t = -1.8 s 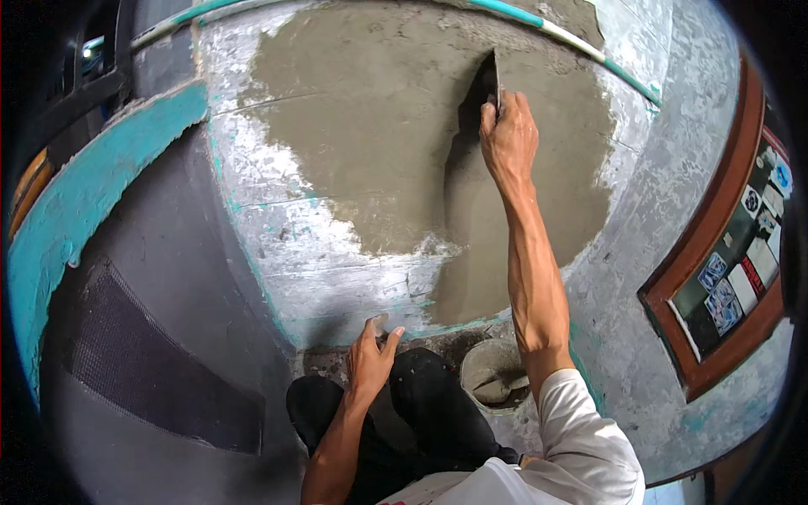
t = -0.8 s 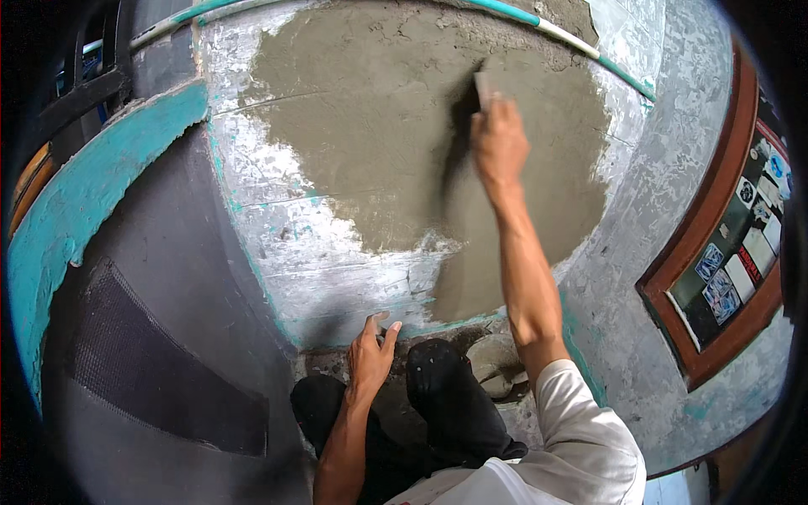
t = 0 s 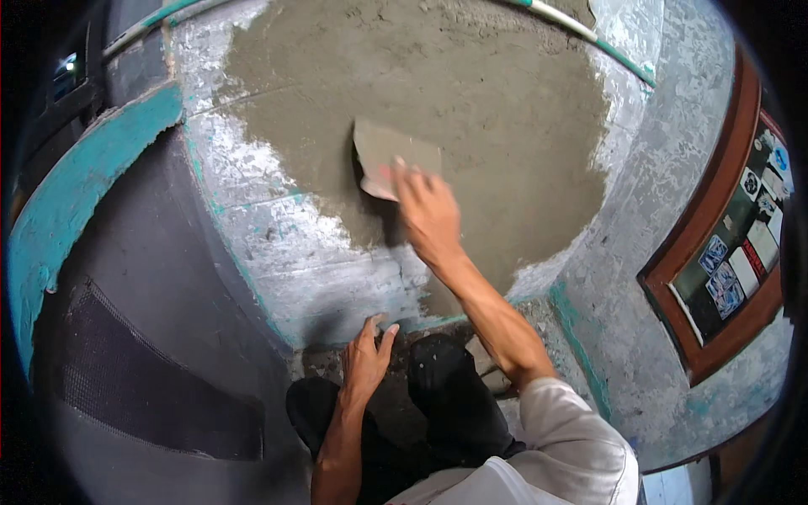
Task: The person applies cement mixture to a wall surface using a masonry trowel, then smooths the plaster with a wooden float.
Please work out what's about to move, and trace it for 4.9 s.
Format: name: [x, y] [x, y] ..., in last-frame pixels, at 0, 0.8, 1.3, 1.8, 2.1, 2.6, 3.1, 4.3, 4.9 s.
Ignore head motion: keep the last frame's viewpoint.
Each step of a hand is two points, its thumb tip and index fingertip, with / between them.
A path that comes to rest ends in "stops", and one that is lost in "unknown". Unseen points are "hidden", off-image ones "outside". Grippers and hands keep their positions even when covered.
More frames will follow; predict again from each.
wide flat plastic scraper with red marks: [393, 157] [472, 108] [430, 178] [378, 180] [428, 64] [423, 144] [434, 220] [458, 296] [514, 333]
left hand: [394, 329]/[380, 317] [403, 336]/[394, 327] [402, 338]/[393, 330] [399, 337]/[393, 331] [402, 339]/[395, 333] [404, 340]/[397, 333] [401, 341]/[395, 333] [379, 336]/[369, 332] [502, 367]/[499, 364]
right hand: [409, 193]/[404, 164] [490, 154]/[486, 120] [456, 207]/[447, 175] [396, 205]/[385, 173] [456, 115]/[446, 78] [454, 183]/[440, 148] [461, 230]/[447, 204] [479, 318]/[477, 303] [517, 362]/[508, 358]

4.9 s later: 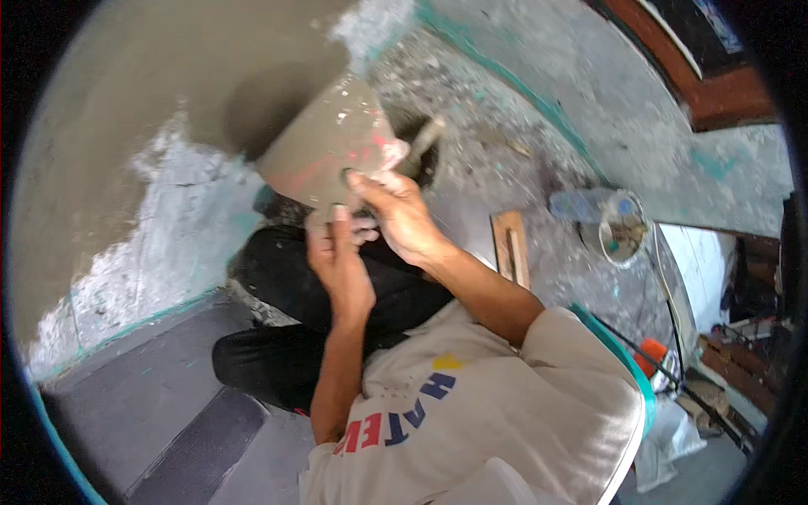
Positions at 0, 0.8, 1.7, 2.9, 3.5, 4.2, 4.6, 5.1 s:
wide flat plastic scraper with red marks: [331, 145] [277, 212] [153, 245] [179, 271] [175, 265] [180, 141] [78, 137] [98, 187]
small metal putty knife: hidden hidden [285, 190] [94, 142] [270, 91] [403, 176] stops
left hand: [338, 211]/[341, 201] [223, 241]/[233, 231] [136, 308]/[133, 280] [163, 302]/[164, 289] [165, 308]/[167, 295] [206, 213]/[202, 197] [202, 253]/[187, 246] [192, 259]/[174, 252]
right hand: [361, 184]/[351, 181] [517, 159]/[521, 149] [358, 212]/[334, 181] [148, 150]/[123, 133] [310, 122]/[301, 97] [191, 173]/[192, 167] [122, 146]/[81, 130] [132, 192]/[99, 182]

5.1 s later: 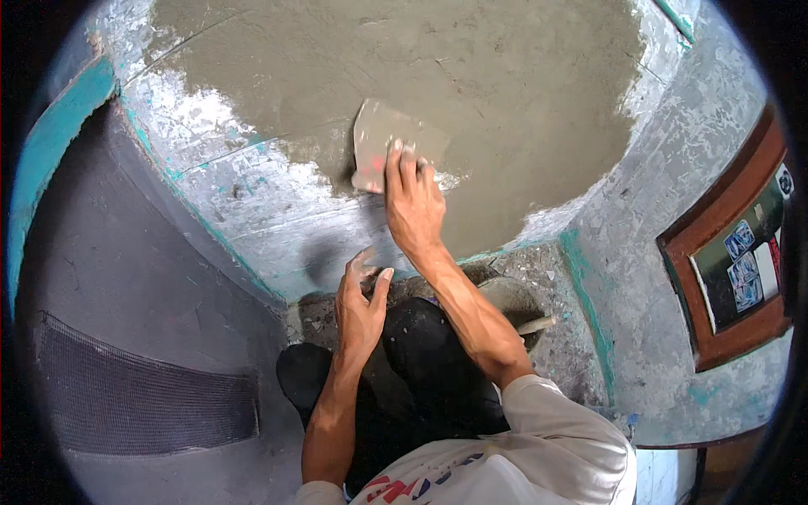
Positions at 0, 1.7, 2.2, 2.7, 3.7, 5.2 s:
wide flat plastic scraper with red marks: [394, 143] [368, 180] [298, 198] [298, 249] [402, 234] [414, 261]
pointed masonry trowel: [530, 327] [530, 327] [530, 327] [530, 327] [530, 327] [509, 324]
left hand: [387, 273]/[370, 251] [346, 281]/[326, 261] [338, 283]/[314, 263] [368, 318]/[347, 307] [392, 286]/[393, 270] [372, 284]/[373, 288]
right hand: [405, 182]/[407, 144] [404, 217]/[392, 175] [372, 200]/[341, 162] [351, 245]/[343, 221] [391, 254]/[384, 258] [528, 321]/[526, 314]

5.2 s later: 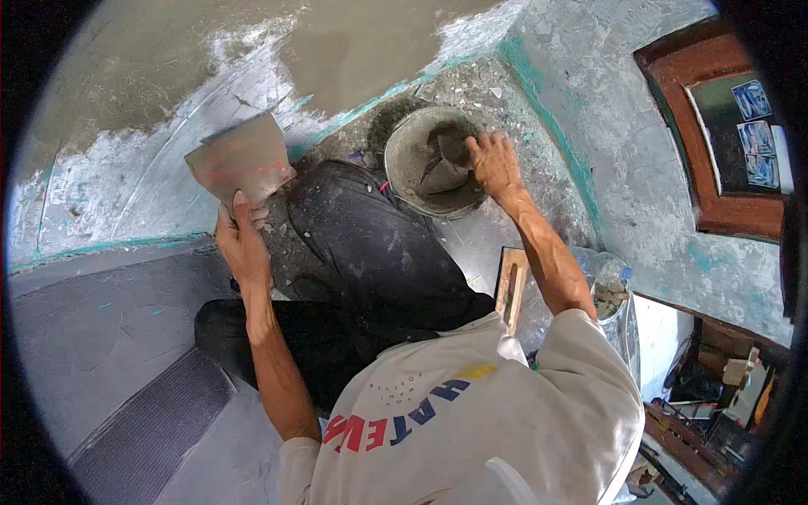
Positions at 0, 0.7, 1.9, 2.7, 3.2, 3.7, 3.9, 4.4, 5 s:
wide flat plastic scraper with red marks: [242, 160] [251, 160] [293, 162] [557, 194] [586, 256] stops
pointed masonry trowel: [449, 164] [446, 169] [452, 168] [619, 186] [536, 185] [471, 181] [451, 214] [436, 175] [447, 176]
small bucket of cement mix: [437, 162] [437, 162] [437, 162] [437, 162] [438, 161] [469, 180] [473, 188] [450, 175] [457, 174]
left hand: [239, 195]/[251, 194] [254, 194]/[252, 193] [283, 188]/[276, 184] [479, 187]/[471, 178] [399, 138]/[369, 130] [446, 160]/[433, 147] [455, 169]/[445, 152] [414, 144]/[407, 127] [419, 144]/[411, 129]
right hand: [476, 155]/[471, 146] [470, 151]/[465, 143] [479, 164]/[475, 150] [600, 233]/[604, 230] [537, 238]/[544, 225] [485, 211]/[486, 183] [465, 237]/[469, 216] [452, 216]/[451, 190] [468, 220]/[463, 198]

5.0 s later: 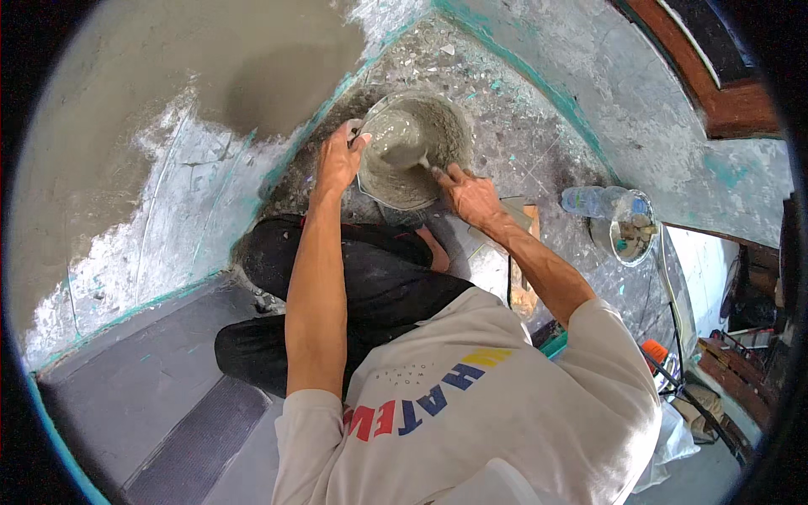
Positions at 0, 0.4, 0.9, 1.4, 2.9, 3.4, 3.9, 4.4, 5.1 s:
pointed masonry trowel: [410, 154] [415, 157] [405, 133] [411, 141] [401, 175] [434, 165] [404, 187] [441, 158] [435, 160]
small bucket of cement mix: [413, 150] [415, 149] [417, 149] hidden [418, 156] [420, 158] [421, 155] stops
right hand: [447, 191]/[434, 170] [454, 187]/[436, 167] [443, 178]/[432, 153] [448, 187]/[435, 161] [422, 193]/[421, 190] [457, 192]/[456, 184] [435, 204]/[433, 203] [462, 188]/[466, 182] [466, 187]/[464, 184]

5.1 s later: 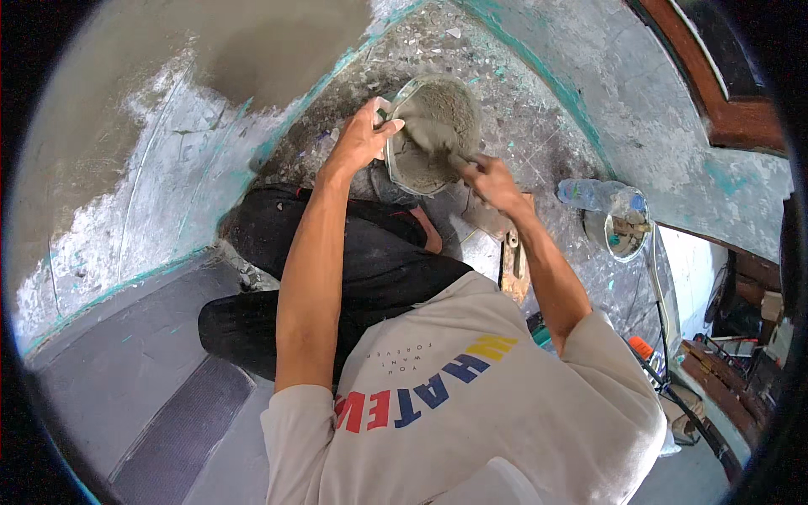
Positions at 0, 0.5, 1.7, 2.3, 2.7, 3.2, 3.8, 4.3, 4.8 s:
wide flat plastic scraper with red marks: [485, 216] [485, 216] [485, 216] [485, 216] [485, 216] [496, 133] [190, 224] [201, 243] [91, 261]
pointed masonry trowel: [436, 140] [422, 163] [502, 122] [503, 151] [522, 159] [563, 79] [359, 70] [371, 74] [348, 75]
small bucket of cement mix: [429, 135] [434, 143] [385, 120] [384, 134] stops
left hand: [401, 122]/[389, 111] [419, 133]/[403, 112] [355, 120]/[327, 110] [447, 207]/[431, 189] [450, 210]/[434, 192] [473, 137]/[467, 121] [183, 190]/[202, 140] [184, 224]/[203, 168] [119, 254]/[114, 211]
right hand: [465, 169]/[463, 166] [433, 177]/[437, 173] [528, 182]/[515, 164] [502, 199]/[517, 184] [515, 201]/[516, 192] [535, 145]/[540, 121] [378, 118]/[382, 77] [393, 119]/[394, 89] [422, 114]/[424, 73]

